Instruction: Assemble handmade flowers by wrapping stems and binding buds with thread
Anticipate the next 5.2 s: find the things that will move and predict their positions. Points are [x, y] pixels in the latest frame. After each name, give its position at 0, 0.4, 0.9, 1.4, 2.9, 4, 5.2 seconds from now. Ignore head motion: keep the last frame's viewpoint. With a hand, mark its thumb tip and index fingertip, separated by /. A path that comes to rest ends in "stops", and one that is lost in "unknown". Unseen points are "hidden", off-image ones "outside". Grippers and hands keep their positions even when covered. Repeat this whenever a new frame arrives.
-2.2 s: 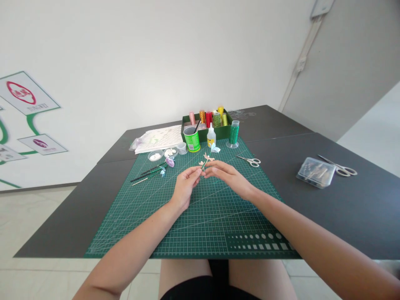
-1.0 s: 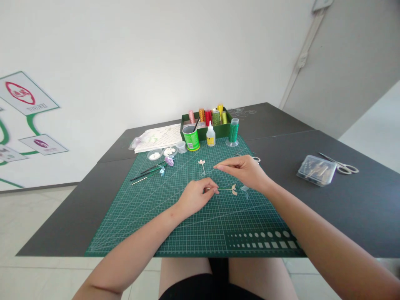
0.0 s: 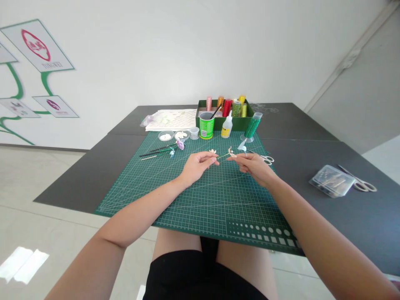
green stem with blue flower and peach buds: [229, 154] [226, 152] [224, 150] [225, 159] [226, 150] [223, 151] [247, 182]
left hand: [217, 159]/[219, 157] [216, 158]/[217, 157] [216, 158]/[217, 157] [214, 162]/[215, 162] [218, 158]/[219, 157] [214, 158]/[215, 157] [229, 178]/[227, 180]
right hand: [231, 157]/[226, 162] [236, 150]/[233, 145] [220, 164]/[214, 162] [219, 167]/[215, 171] [237, 153]/[233, 159] [219, 164]/[219, 171] [234, 155]/[230, 156]

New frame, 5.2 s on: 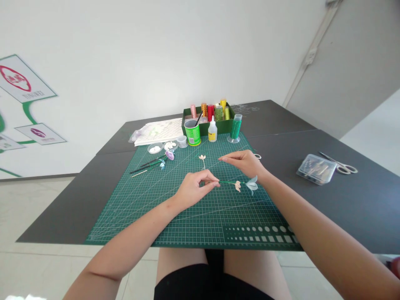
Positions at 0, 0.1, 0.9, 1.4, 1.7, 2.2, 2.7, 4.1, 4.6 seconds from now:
green stem with blue flower and peach buds: [236, 184] [233, 178] [202, 148] [208, 153] [213, 156] [214, 157] [212, 157] hidden [237, 186]
left hand: [218, 183]/[218, 185] [215, 177]/[215, 179] [197, 159]/[197, 157] [202, 164]/[203, 162] [209, 167]/[209, 165] [211, 168]/[211, 168] [209, 165]/[210, 170] [211, 175]/[213, 179] [219, 186]/[221, 189]
right hand: [221, 159]/[218, 160] [220, 160]/[218, 162] [237, 157]/[235, 162] [214, 163]/[208, 153] [206, 166]/[200, 161] [209, 163]/[208, 167] [210, 165]/[207, 169] [215, 171]/[212, 176] [221, 161]/[217, 162]

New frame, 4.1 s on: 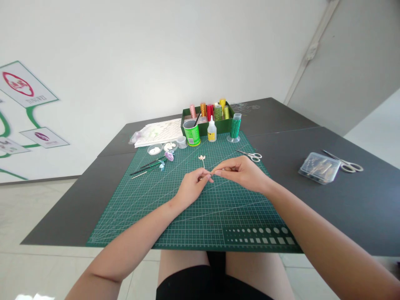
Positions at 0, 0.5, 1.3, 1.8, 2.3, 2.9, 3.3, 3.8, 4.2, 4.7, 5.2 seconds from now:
green stem with blue flower and peach buds: hidden [237, 187] [206, 152] [207, 154] [207, 154] [224, 176] [230, 194] [221, 163] [199, 150] [201, 150] [206, 154]
left hand: [210, 175]/[213, 180] [218, 187]/[221, 190] [201, 164]/[203, 162] [203, 165]/[205, 164] [203, 165]/[204, 164] [211, 180]/[210, 182] [213, 191]/[215, 195] [207, 170]/[207, 169] [195, 161]/[196, 158] [197, 161]/[197, 159] [201, 165]/[203, 162]
right hand: [213, 172]/[211, 178] [219, 162]/[216, 163] [228, 152]/[226, 156] [224, 153]/[219, 150] [207, 167]/[207, 169] [214, 164]/[213, 169] [220, 161]/[217, 164] [219, 169]/[221, 175] [225, 160]/[227, 167] [241, 148]/[237, 150] [205, 168]/[198, 161]

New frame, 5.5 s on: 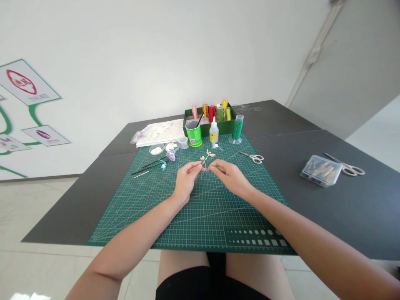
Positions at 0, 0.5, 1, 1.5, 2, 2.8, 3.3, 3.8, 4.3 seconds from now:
green stem with blue flower and peach buds: [209, 155] [219, 168] [229, 182] [230, 184] [238, 184] [211, 156] [209, 155] [226, 164] [230, 180]
left hand: [203, 166]/[205, 163] [211, 180]/[214, 182] [216, 185]/[218, 190] [218, 186]/[218, 191] [220, 185]/[220, 187] [204, 164]/[206, 162] [204, 164]/[205, 161] [212, 174]/[212, 175] [213, 183]/[216, 184]
right hand: [210, 169]/[209, 173] [213, 171]/[211, 176] [214, 173]/[209, 175] [218, 163]/[215, 165] [223, 166]/[221, 167] [224, 158]/[219, 150] [212, 169]/[207, 167] [214, 174]/[213, 180] [217, 166]/[213, 167]

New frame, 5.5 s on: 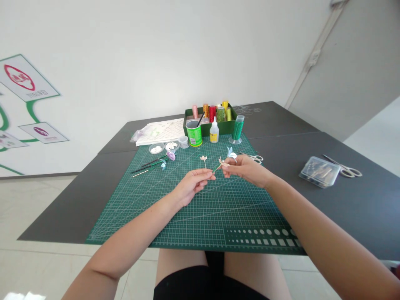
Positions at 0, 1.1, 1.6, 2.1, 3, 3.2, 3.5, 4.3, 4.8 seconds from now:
green stem with blue flower and peach buds: [222, 164] [234, 180] [229, 172] [209, 153] [221, 170] [224, 174] [227, 179] [237, 179] [213, 157]
left hand: [214, 174]/[213, 175] [226, 189]/[224, 194] [220, 181]/[221, 185] [206, 163]/[207, 168] [212, 173]/[211, 174] [211, 177]/[212, 179] [212, 180]/[214, 181] [219, 181]/[222, 179] [208, 167]/[207, 167]
right hand: [220, 170]/[221, 172] [214, 180]/[213, 182] [217, 169]/[219, 173] [216, 167]/[215, 171] [213, 172]/[210, 176] [214, 168]/[210, 171] [215, 166]/[211, 167] [225, 159]/[221, 167] [210, 170]/[204, 163]

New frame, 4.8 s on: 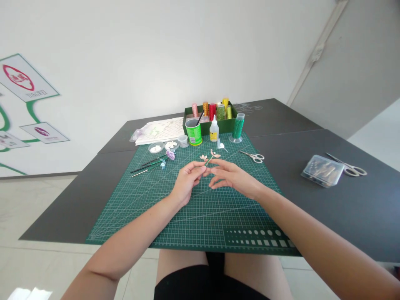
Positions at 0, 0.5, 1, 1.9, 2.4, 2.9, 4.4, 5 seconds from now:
green stem with blue flower and peach buds: [212, 157] [210, 156] [230, 185] [222, 162] [211, 154] [214, 159] [237, 188] [218, 160]
left hand: [208, 167]/[206, 167] [206, 166]/[205, 165] [214, 186]/[216, 188] [212, 171]/[213, 168] [206, 166]/[206, 164] [210, 169]/[210, 167] [218, 190]/[219, 193] [208, 169]/[210, 166]
right hand: [209, 169]/[203, 162] [211, 173]/[212, 178] [218, 170]/[218, 176] [221, 170]/[225, 176] [225, 158]/[218, 151] [206, 169]/[201, 168] [220, 173]/[221, 175] [217, 172]/[218, 179]

